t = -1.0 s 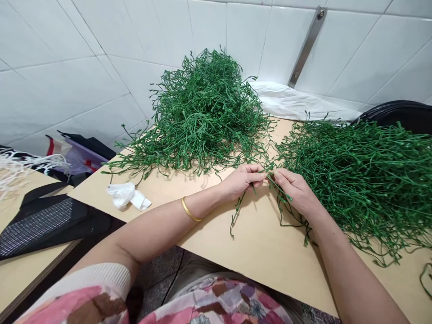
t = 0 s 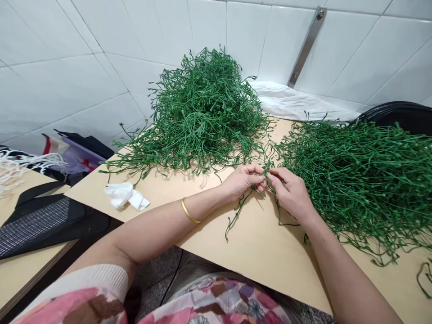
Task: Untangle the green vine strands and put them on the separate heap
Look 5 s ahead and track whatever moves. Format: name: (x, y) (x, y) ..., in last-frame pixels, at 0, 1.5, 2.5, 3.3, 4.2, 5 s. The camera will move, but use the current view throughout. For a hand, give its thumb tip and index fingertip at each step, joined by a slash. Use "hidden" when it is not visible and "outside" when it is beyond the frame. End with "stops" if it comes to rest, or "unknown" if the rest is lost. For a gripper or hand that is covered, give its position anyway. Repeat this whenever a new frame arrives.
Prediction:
tangled bunch of green vine strands: (265, 179) (265, 178) (255, 173) (258, 153) (270, 176) (265, 167)
left hand: (268, 179)/(265, 178) (266, 185)/(260, 186) (261, 172)/(252, 171) (264, 158)/(263, 172) (271, 178)/(264, 191) (265, 169)/(261, 164)
right hand: (270, 176)/(265, 177) (268, 179)/(269, 188) (308, 158)/(298, 167) (263, 192)/(259, 176) (281, 159)/(283, 154) (279, 193)/(278, 182)

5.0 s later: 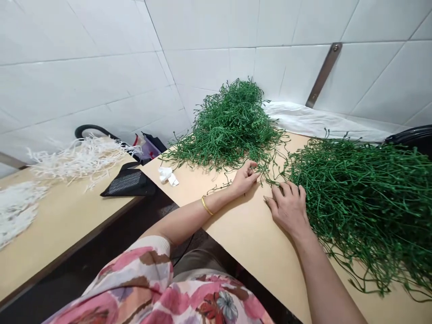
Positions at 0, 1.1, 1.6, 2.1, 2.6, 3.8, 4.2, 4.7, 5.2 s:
tangled bunch of green vine strands: (262, 173) (258, 179) (261, 179) (257, 179) (258, 181) (261, 189) (260, 190) (258, 193) (260, 184)
left hand: (261, 175)/(259, 170) (262, 177)/(256, 176) (260, 179)/(256, 175) (261, 182)/(255, 179) (259, 184)/(257, 180) (264, 185)/(255, 185) (261, 192)/(257, 189) (260, 194)/(256, 192) (260, 172)/(260, 178)
right hand: (269, 196)/(272, 188) (263, 181)/(260, 176) (266, 184)/(265, 180) (262, 185)/(258, 176) (263, 186)/(259, 178) (266, 184)/(266, 191) (264, 186)/(263, 191) (261, 187)/(265, 199) (272, 179)/(272, 188)

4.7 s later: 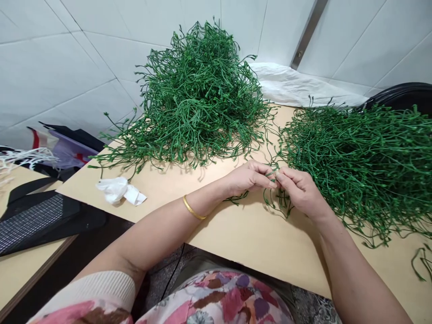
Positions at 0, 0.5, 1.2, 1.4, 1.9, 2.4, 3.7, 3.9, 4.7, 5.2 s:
tangled bunch of green vine strands: (273, 184) (272, 173) (271, 170) (273, 174) (265, 167) (256, 163) (262, 167) (253, 155) (183, 136) (265, 169)
green vine strand: hidden hidden hidden hidden (290, 180) (321, 138) hidden hidden hidden hidden
left hand: (279, 187)/(273, 185) (270, 157)/(269, 165) (270, 176)/(267, 170) (275, 178)/(270, 170) (270, 155)/(265, 162) (266, 152)/(257, 157) (261, 149)/(257, 153) (249, 132)/(248, 133) (171, 90)/(183, 96) (271, 168)/(268, 165)
right hand: (276, 176)/(282, 191) (290, 165)/(288, 175) (272, 174)/(270, 183) (274, 174)/(276, 188) (292, 169)/(288, 179) (317, 136)/(318, 129) (281, 176)/(284, 174) (275, 187)/(275, 185) (277, 169)/(276, 161) (285, 165)/(279, 167)

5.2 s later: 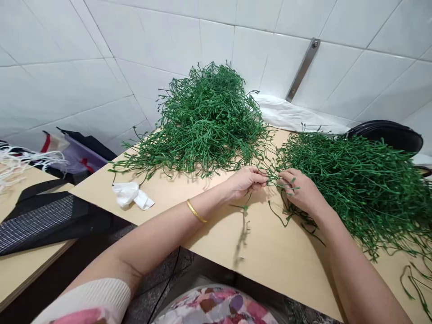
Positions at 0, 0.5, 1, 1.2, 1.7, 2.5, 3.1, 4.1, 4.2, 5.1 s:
tangled bunch of green vine strands: (265, 183) (267, 190) (265, 190) (264, 188) (264, 193) (263, 191) (263, 192) (263, 195) (263, 194) (268, 185)
left hand: (271, 182)/(268, 179) (272, 185)/(271, 179) (268, 188)/(268, 181) (268, 183)/(265, 159) (272, 181)/(275, 184) (270, 186)/(267, 172) (273, 187)/(273, 185) (268, 192)/(269, 192) (270, 190)/(268, 190) (271, 177)/(264, 175)
right hand: (282, 180)/(277, 182) (281, 187)/(274, 174) (278, 189)/(274, 189) (280, 184)/(273, 188) (279, 188)/(271, 187) (275, 188)/(269, 192) (277, 189)/(271, 188) (329, 167)/(323, 183) (308, 174)/(306, 182) (288, 177)/(285, 179)

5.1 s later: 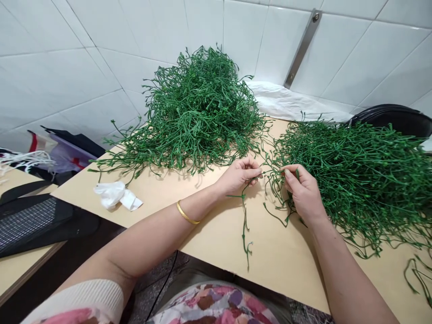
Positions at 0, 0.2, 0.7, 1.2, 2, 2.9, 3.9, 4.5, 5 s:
tangled bunch of green vine strands: (263, 180) (265, 183) (261, 185) (261, 189) (260, 213) (257, 188) (260, 193) stops
left hand: (266, 170)/(259, 169) (268, 171)/(262, 178) (268, 177)/(263, 177) (268, 182)/(264, 180) (266, 210)/(266, 207) (263, 174)/(259, 174) (266, 184)/(264, 179) (268, 182)/(265, 181) (266, 182)/(262, 178)
right hand: (285, 170)/(282, 172) (282, 174)/(277, 174) (275, 176)/(268, 175) (269, 176)/(268, 184) (280, 200)/(286, 215) (314, 146)/(324, 144) (268, 181)/(264, 181) (273, 178)/(271, 176) (277, 175)/(278, 178)

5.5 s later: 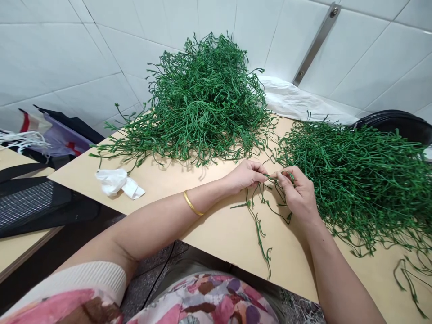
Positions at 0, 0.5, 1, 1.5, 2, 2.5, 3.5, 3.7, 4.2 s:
left hand: (269, 181)/(266, 178) (267, 179)/(266, 177) (270, 179)/(266, 177) (266, 176)/(264, 176) (268, 172)/(263, 172) (271, 179)/(268, 178) (267, 185)/(265, 186) (268, 189)/(270, 188) (267, 181)/(267, 179)
right hand: (279, 177)/(276, 179) (281, 172)/(279, 177) (287, 173)/(288, 166) (270, 180)/(267, 175) (269, 179)/(265, 173) (273, 179)/(268, 178) (269, 180)/(273, 190) (274, 183)/(279, 194) (303, 173)/(300, 191)

